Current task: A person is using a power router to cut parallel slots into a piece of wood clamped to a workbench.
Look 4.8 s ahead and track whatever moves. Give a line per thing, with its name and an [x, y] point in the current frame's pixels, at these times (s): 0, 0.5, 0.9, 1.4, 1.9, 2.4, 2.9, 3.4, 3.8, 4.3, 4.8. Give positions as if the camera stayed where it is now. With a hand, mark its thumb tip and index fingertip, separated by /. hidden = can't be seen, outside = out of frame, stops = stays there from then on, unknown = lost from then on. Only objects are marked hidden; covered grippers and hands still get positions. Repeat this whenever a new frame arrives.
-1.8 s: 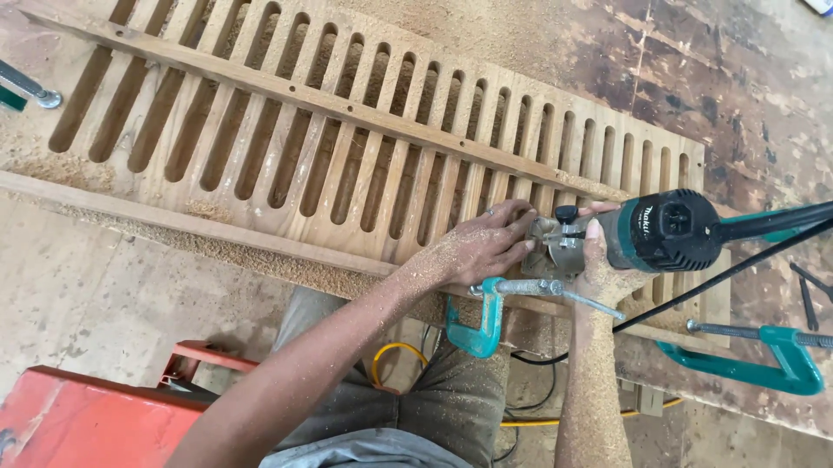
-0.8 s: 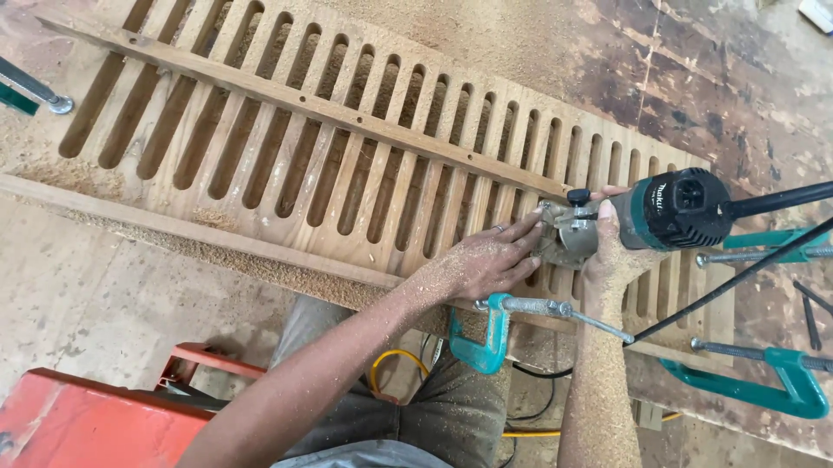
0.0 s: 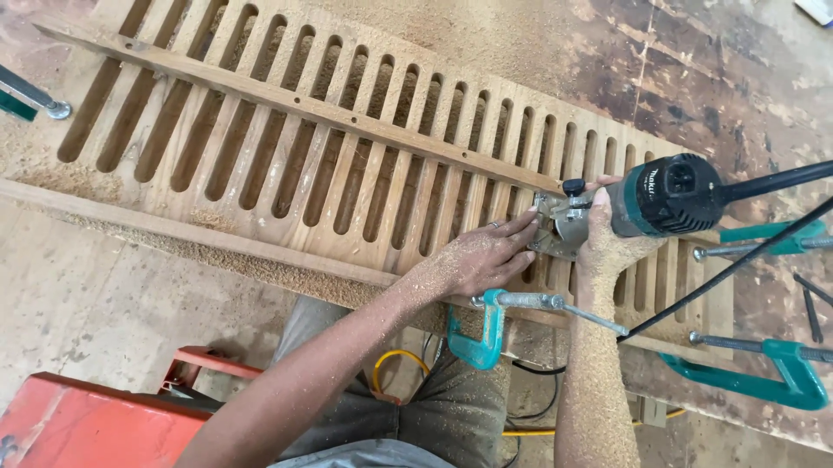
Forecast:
teal and black Makita trim router: [638, 203] [640, 205] [635, 215] [631, 242] [628, 236] [630, 234] [634, 242] [634, 255] [635, 267] [640, 277] [641, 277]
left hand: [532, 258]/[543, 222] [539, 257]/[550, 229] [541, 266]/[552, 246] [546, 257]/[532, 284] [574, 267]/[567, 296] [593, 301]/[562, 304] [498, 273]/[497, 254] [536, 248]/[549, 231] [531, 259]/[542, 238] [527, 259]/[545, 243] [530, 261]/[539, 250]
right hand: [601, 186]/[632, 177] [600, 187]/[621, 181] [591, 200]/[608, 196] [582, 226]/[599, 221] [583, 222]/[601, 215] [578, 220]/[608, 209] [582, 229]/[611, 210] [586, 238]/[608, 225] [585, 247]/[601, 235] [596, 262]/[616, 249] [599, 263]/[607, 246]

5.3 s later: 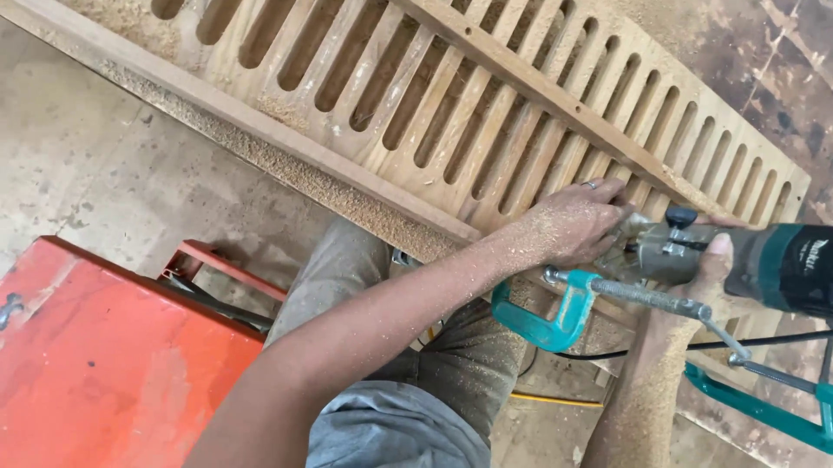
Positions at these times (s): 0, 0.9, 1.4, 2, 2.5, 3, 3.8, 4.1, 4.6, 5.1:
teal and black Makita trim router: [742, 261] [762, 212] [765, 218] [748, 252] [737, 271] [754, 247] [770, 184] [771, 164] [768, 178] [782, 199]
left hand: [608, 241]/[622, 216] [600, 241]/[629, 201] [596, 240]/[632, 207] [589, 249]/[615, 236] [592, 259]/[608, 251] [611, 260]/[633, 222] [653, 260]/[644, 217] [675, 256]/[645, 219] [680, 267]/[650, 229] [674, 279]/[661, 233]
right hand: [722, 241]/[724, 224] [740, 184]/[745, 174] [729, 186]/[786, 183] [709, 217]/[753, 213] [693, 238]/[732, 233] [719, 216]/[746, 216] [719, 151]/[783, 157] [711, 144]/[695, 154] [697, 150]/[711, 160] [732, 166]/[761, 173]

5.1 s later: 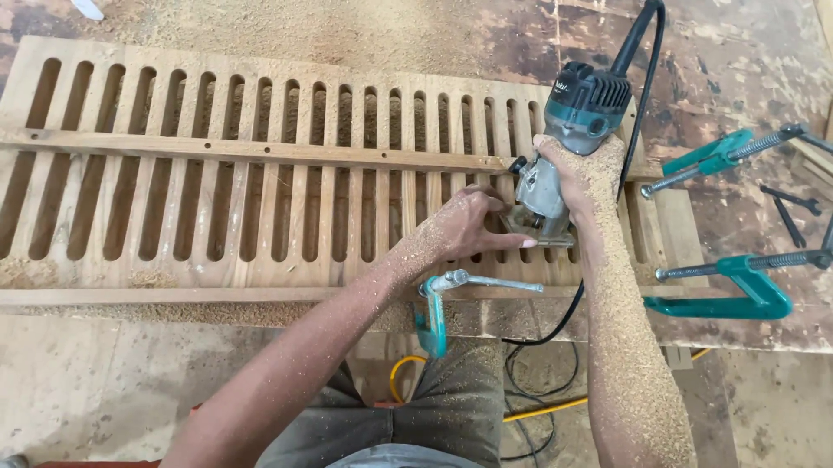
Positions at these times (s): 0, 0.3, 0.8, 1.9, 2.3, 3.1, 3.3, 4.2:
teal and black Makita trim router: [573, 140] [577, 145] [587, 168] [586, 197] [590, 193] [586, 180] [589, 174] [585, 163]
left hand: [528, 245]/[512, 211] [531, 253]/[513, 212] [522, 263]/[513, 213] [511, 270]/[511, 216] [512, 265]/[511, 213] [514, 249]/[516, 198] [511, 247]/[512, 204] [508, 232]/[508, 202]
right hand: [526, 135]/[561, 125] [535, 144]/[565, 134] [531, 159]/[608, 142] [543, 188]/[565, 179] [540, 186]/[559, 173] [549, 174]/[587, 159] [548, 171]/[582, 152] [545, 160]/[574, 146]

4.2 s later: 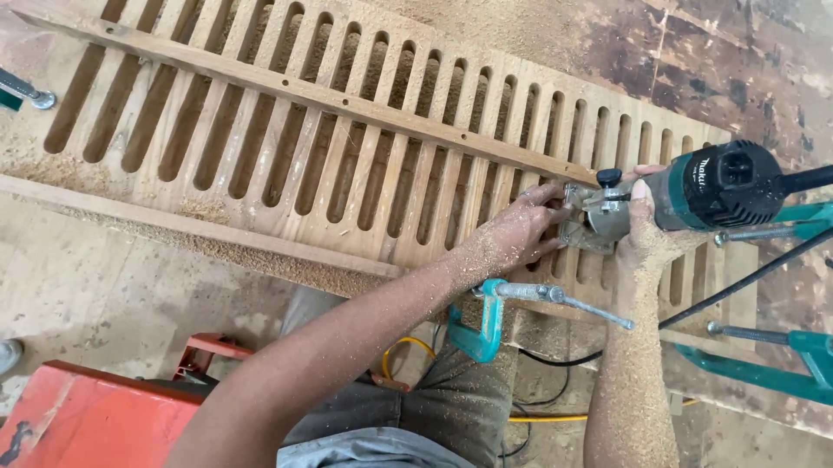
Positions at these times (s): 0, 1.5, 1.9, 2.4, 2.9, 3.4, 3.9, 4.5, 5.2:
teal and black Makita trim router: [679, 194] [683, 207] [679, 222] [673, 242] [671, 259] [673, 270] stops
left hand: [565, 244]/[573, 213] [546, 254]/[573, 218] [546, 264]/[567, 233] [543, 273]/[564, 248] [538, 278]/[556, 261] [539, 282]/[554, 264] [534, 280]/[553, 261] [538, 277]/[563, 252] [532, 278]/[561, 243]
right hand: [639, 181]/[678, 173] [641, 200]/[692, 182] [633, 205]/[657, 197] [622, 221]/[651, 210] [624, 237]/[642, 227] [606, 247]/[637, 237] [610, 249]/[643, 239] [617, 253]/[650, 241] [606, 249]/[655, 238]

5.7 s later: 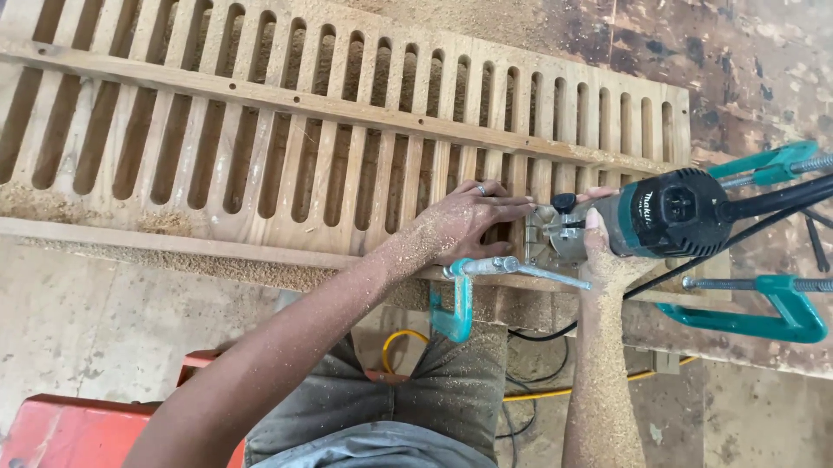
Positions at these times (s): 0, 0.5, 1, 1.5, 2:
teal and black Makita trim router: [635, 221] [635, 203] [637, 187] [636, 174] [636, 162]
right hand: [587, 207]/[609, 191] [594, 192]/[633, 176] [594, 183]/[627, 163] [593, 165]/[626, 149] [593, 155]/[627, 140]

